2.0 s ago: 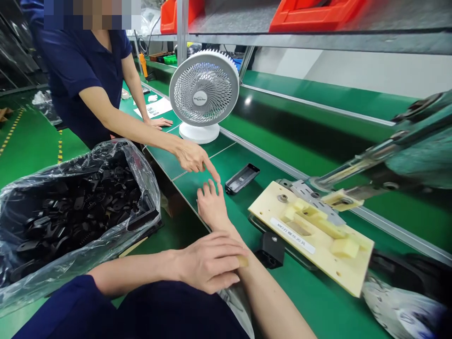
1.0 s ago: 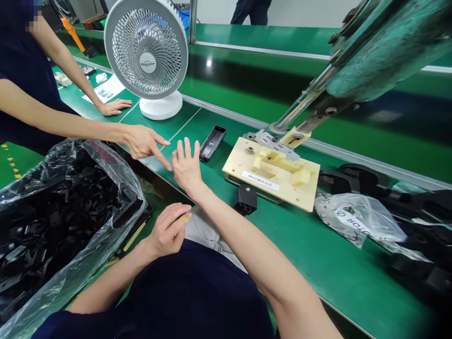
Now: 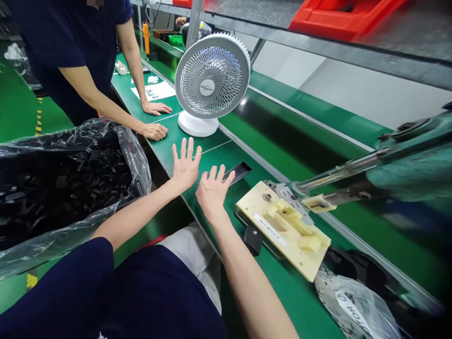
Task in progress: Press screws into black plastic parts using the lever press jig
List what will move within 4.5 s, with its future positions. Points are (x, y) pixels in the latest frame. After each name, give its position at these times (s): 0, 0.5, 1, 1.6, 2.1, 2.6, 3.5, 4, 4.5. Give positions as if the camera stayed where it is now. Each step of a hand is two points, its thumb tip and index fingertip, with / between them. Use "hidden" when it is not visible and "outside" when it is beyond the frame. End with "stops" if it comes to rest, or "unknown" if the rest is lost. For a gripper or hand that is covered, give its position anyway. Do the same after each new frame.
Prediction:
black plastic hollow housing: (238, 173) (238, 173) (238, 173) (238, 173) (238, 173) (238, 173) (234, 181) (184, 236) (202, 285)
black ribbed plastic bracket: (252, 240) (252, 240) (252, 240) (252, 240) (252, 240) (251, 246) (292, 308) outside outside
left hand: (194, 164)/(199, 147) (201, 167)/(202, 156) (204, 174)/(203, 171) (226, 205)/(230, 200) (204, 205)/(208, 197) (238, 244)/(242, 235) (243, 176)/(243, 184) (190, 230)/(201, 230) (211, 286)/(207, 270)
right hand: (205, 182)/(205, 173) (205, 178)/(205, 172) (205, 181)/(205, 173) (225, 210)/(226, 197) (228, 246)/(228, 240) (238, 248)/(264, 246) (297, 312)/(297, 302) outside (271, 334)/(258, 332)

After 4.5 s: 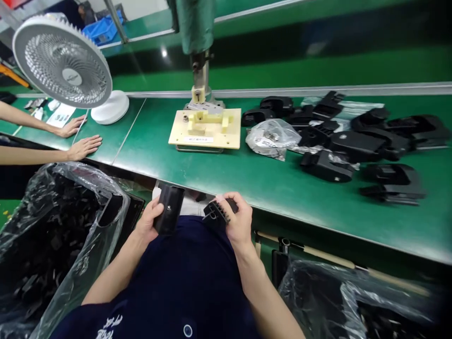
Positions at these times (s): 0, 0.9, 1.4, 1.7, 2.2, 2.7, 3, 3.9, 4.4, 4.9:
black plastic hollow housing: (169, 208) (154, 186) (154, 194) (152, 208) (152, 210) (150, 198) (150, 204) (131, 204) (145, 197) (146, 163)
black ribbed plastic bracket: (220, 211) (177, 183) (168, 187) (170, 208) (168, 213) (167, 211) (172, 204) (162, 211) (171, 198) (168, 179)
left hand: (164, 203)/(170, 198) (152, 178)/(158, 179) (153, 188)/(156, 185) (154, 201)/(156, 197) (154, 202)/(157, 202) (156, 201)/(156, 196) (155, 207)/(156, 204) (145, 208)/(148, 199) (153, 207)/(142, 182) (147, 155)/(151, 163)
right hand: (216, 194)/(218, 200) (172, 184)/(172, 184) (155, 192)/(157, 191) (159, 214)/(164, 209) (161, 221)/(168, 211) (165, 221)/(164, 215) (169, 209)/(172, 204) (164, 214)/(163, 210) (169, 201)/(170, 199) (159, 187)/(161, 173)

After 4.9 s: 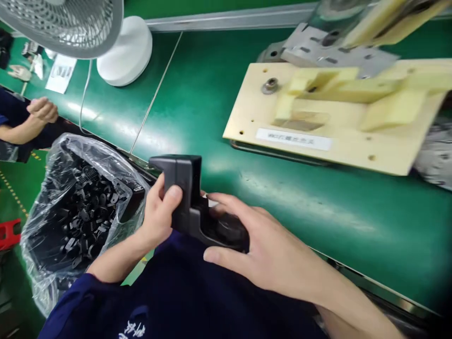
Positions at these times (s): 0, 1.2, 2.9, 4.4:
black plastic hollow housing: (181, 186) (227, 185) hidden hidden
black ribbed plastic bracket: (221, 228) (286, 175) hidden hidden
left hand: (184, 185)/(188, 182) (237, 184)/(232, 174) (195, 158)/(197, 141) (170, 125)/(147, 97)
right hand: (204, 249)/(205, 203) (260, 215)/(256, 181) (207, 179)/(198, 167) (178, 124)/(178, 90)

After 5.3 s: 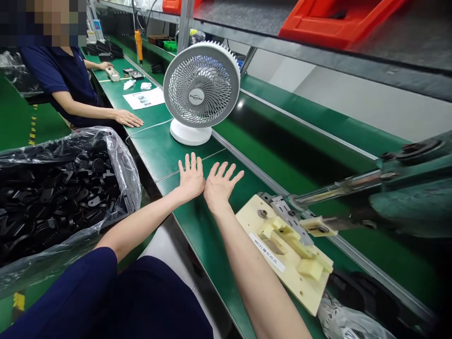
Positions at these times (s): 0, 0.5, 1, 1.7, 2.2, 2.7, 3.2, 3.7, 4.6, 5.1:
left hand: (201, 175)/(199, 157) (197, 170)/(197, 158) (196, 170)/(196, 158) (197, 170)/(197, 158) (203, 171)/(195, 155) (206, 168)/(193, 157) (208, 167)/(196, 156) (210, 166)/(199, 154) (206, 171)/(199, 152) (201, 176)/(203, 156)
right hand: (211, 176)/(217, 162) (211, 172)/(214, 160) (210, 172)/(212, 161) (209, 174)/(212, 161) (208, 172)/(220, 161) (210, 172)/(223, 163) (213, 171)/(225, 164) (216, 171)/(225, 168) stops

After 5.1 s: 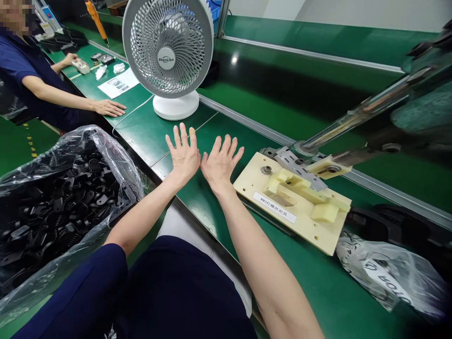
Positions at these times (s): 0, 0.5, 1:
left hand: (195, 150)/(191, 128) (195, 156)/(192, 143) (190, 157)/(189, 147)
right hand: (206, 151)/(217, 137) (201, 158)/(207, 148) (198, 159)/(203, 149)

